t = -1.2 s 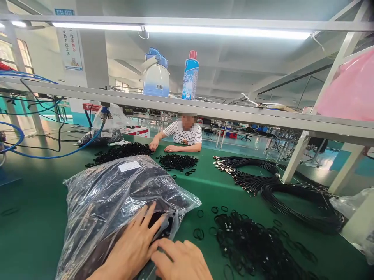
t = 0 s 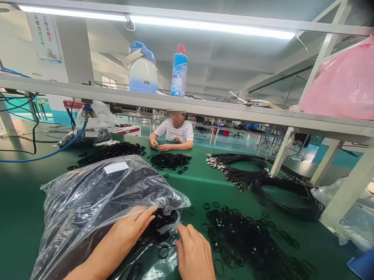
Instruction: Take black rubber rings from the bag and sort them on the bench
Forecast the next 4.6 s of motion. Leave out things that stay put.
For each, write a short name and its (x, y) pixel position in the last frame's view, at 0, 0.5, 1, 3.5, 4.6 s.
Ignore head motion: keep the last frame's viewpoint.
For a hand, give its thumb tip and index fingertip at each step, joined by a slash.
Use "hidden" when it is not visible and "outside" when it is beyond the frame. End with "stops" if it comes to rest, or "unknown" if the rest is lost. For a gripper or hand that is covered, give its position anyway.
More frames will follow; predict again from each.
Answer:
handful of black rubber rings: (160, 220) (161, 225) hidden hidden outside
left hand: (152, 222)/(159, 208) (156, 228)/(158, 222) unknown
right hand: (184, 241)/(176, 230) (173, 276)/(171, 274) (203, 247)/(195, 245) (235, 252)/(229, 255) (229, 278)/(224, 261)

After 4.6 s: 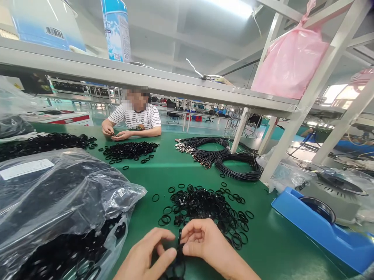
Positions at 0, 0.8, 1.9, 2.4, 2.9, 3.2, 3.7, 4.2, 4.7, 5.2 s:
handful of black rubber rings: (174, 268) (173, 254) stops
black rubber ring: hidden (180, 268) (196, 225) (201, 223) (190, 233) (188, 236) (185, 240) (185, 236) hidden hidden
left hand: (176, 251)/(176, 249) (166, 233)/(176, 238) (187, 227)/(183, 238) (176, 226)/(174, 235) (186, 235)/(186, 248) (185, 238)/(184, 247) (179, 241)/(180, 246) (180, 235)/(177, 241) (171, 223)/(177, 224) (169, 230)/(178, 230)
right hand: (182, 256)/(179, 242) (188, 254)/(182, 260) (200, 226)/(189, 218) (203, 224)/(193, 221) (198, 238)/(188, 234) (196, 238)/(187, 236) (195, 239)/(185, 239) (198, 234)/(189, 237) (213, 223)/(198, 221) (211, 222)/(198, 217)

